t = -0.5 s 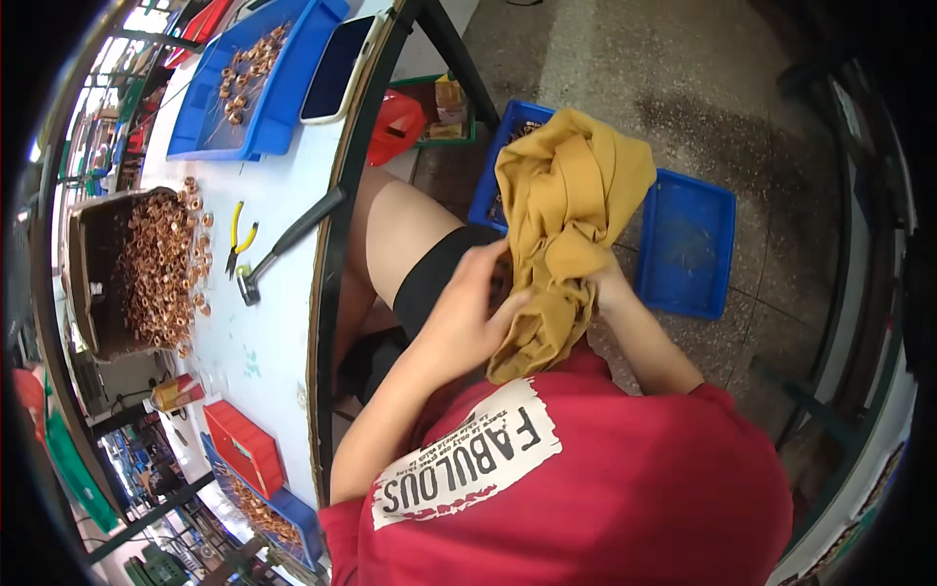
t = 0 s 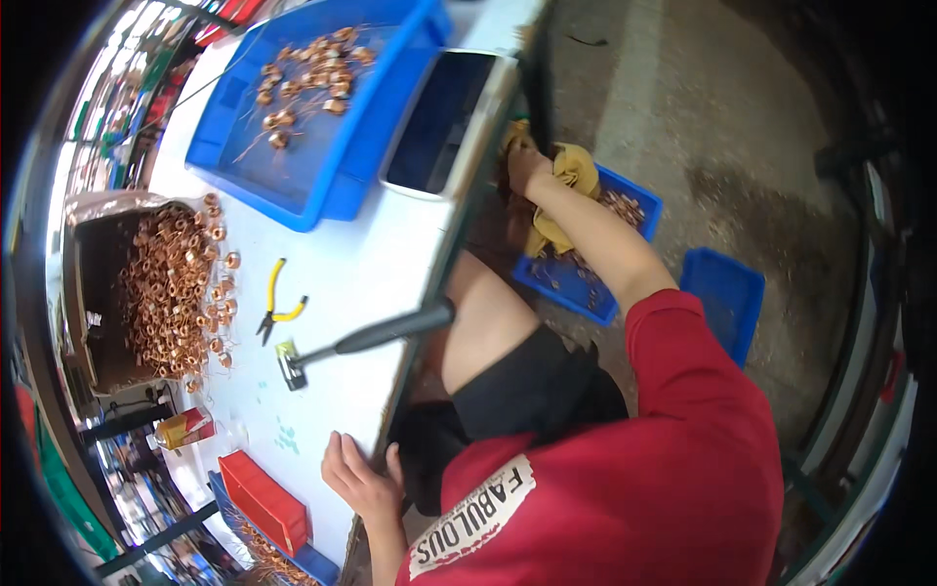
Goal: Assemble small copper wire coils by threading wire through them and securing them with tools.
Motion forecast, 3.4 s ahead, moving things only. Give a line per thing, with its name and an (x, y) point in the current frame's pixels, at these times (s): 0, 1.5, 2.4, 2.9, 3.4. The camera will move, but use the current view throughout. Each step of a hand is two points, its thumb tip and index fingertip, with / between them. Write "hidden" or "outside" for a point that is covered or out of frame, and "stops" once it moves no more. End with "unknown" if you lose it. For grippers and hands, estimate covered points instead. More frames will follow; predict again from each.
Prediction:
left hand: (384, 448)/(345, 438) (406, 434)/(367, 430) (397, 429)/(349, 423) (373, 472)/(339, 458) (351, 501)/(326, 489)
right hand: (527, 141)/(523, 140) (254, 269)/(257, 295) (567, 297)/(558, 300) (539, 301)/(519, 304) (268, 340)/(266, 336)

